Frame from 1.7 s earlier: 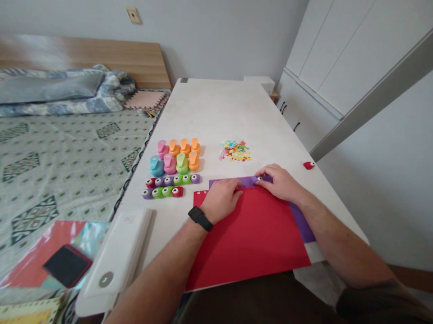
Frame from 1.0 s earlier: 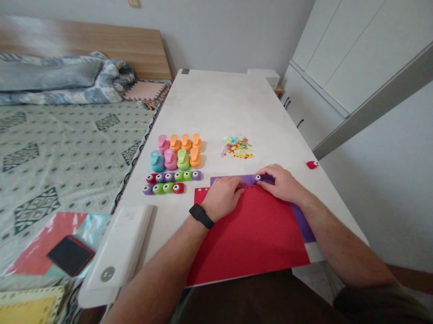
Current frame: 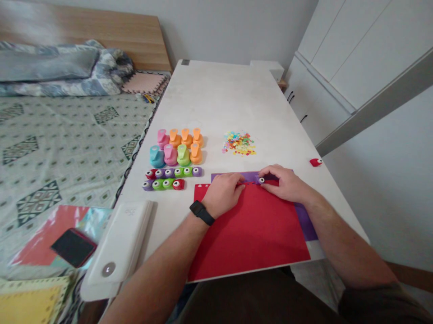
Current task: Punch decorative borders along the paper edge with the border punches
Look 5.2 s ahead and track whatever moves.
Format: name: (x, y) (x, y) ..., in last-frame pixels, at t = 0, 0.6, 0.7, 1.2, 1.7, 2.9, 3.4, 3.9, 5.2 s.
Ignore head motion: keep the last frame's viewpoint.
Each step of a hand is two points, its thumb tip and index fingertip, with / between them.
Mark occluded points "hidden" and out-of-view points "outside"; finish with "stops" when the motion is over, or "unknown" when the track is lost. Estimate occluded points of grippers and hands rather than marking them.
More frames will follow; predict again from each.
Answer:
small purple craft punch: (260, 181) (260, 181) (260, 181) (262, 182) (262, 182) (262, 181) (262, 182) (263, 181) (266, 162)
left hand: (243, 186)/(245, 183) (243, 185)/(246, 183) (244, 185)/(247, 183) (245, 186)/(248, 183) (245, 186)/(248, 183) (246, 186)/(246, 181) (266, 194)/(260, 178) (255, 190)/(252, 183) (246, 186)/(248, 187)
right hand: (264, 184)/(259, 180) (263, 184)/(256, 175) (263, 184)/(255, 175) (264, 188)/(257, 178) (263, 189)/(257, 180) (260, 187)/(257, 181) (260, 188)/(255, 181) (261, 188)/(257, 181) (269, 157)/(262, 161)

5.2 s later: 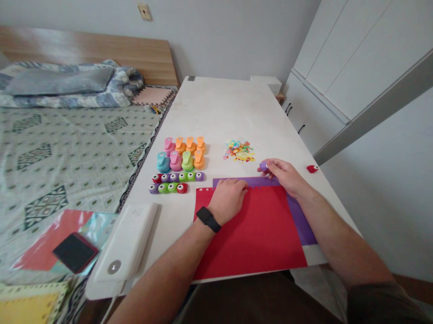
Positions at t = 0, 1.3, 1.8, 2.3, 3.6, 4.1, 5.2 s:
small purple craft punch: (264, 167) (252, 152) (223, 166) (196, 188) (189, 188) stops
left hand: (245, 190)/(248, 191) (245, 191)/(247, 192) (253, 192)/(257, 192) (255, 198)/(255, 193) (256, 197)/(255, 197) (256, 197)/(255, 196) (255, 194)/(258, 192)
right hand: (266, 162)/(261, 166) (249, 151)/(248, 153) (221, 171)/(221, 161) (192, 193)/(194, 189) (188, 190)/(188, 187) (189, 190)/(191, 187) (211, 172)/(213, 164)

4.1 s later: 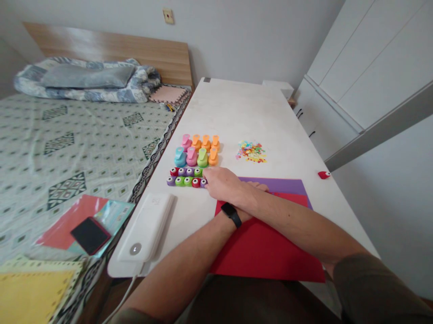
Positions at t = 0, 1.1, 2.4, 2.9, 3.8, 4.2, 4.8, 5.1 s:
small red craft punch: (323, 175) (323, 175) (308, 164) (283, 174) (279, 181) (279, 183) stops
left hand: (268, 197)/(266, 196) (268, 193)/(270, 192) (260, 190)/(262, 191) stops
right hand: (205, 184)/(207, 182) (228, 168)/(230, 162) (308, 167)/(307, 160) (282, 180)/(278, 170) (279, 187)/(272, 177) (278, 189)/(272, 179) (277, 191)/(271, 181) (276, 193)/(272, 184)

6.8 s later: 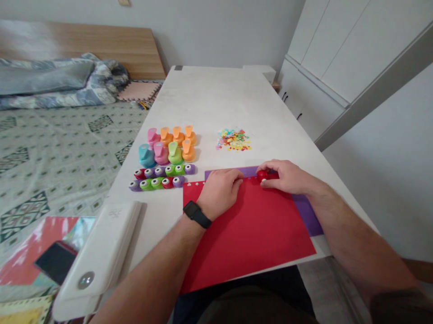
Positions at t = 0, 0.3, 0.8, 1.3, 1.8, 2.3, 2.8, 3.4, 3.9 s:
left hand: (241, 180)/(244, 182) (241, 180)/(245, 182) (241, 180)/(245, 182) (241, 180)/(245, 182) (246, 183)/(245, 177) (270, 192)/(259, 175) (271, 189)/(262, 176) (273, 190)/(263, 177) (251, 182)/(252, 176)

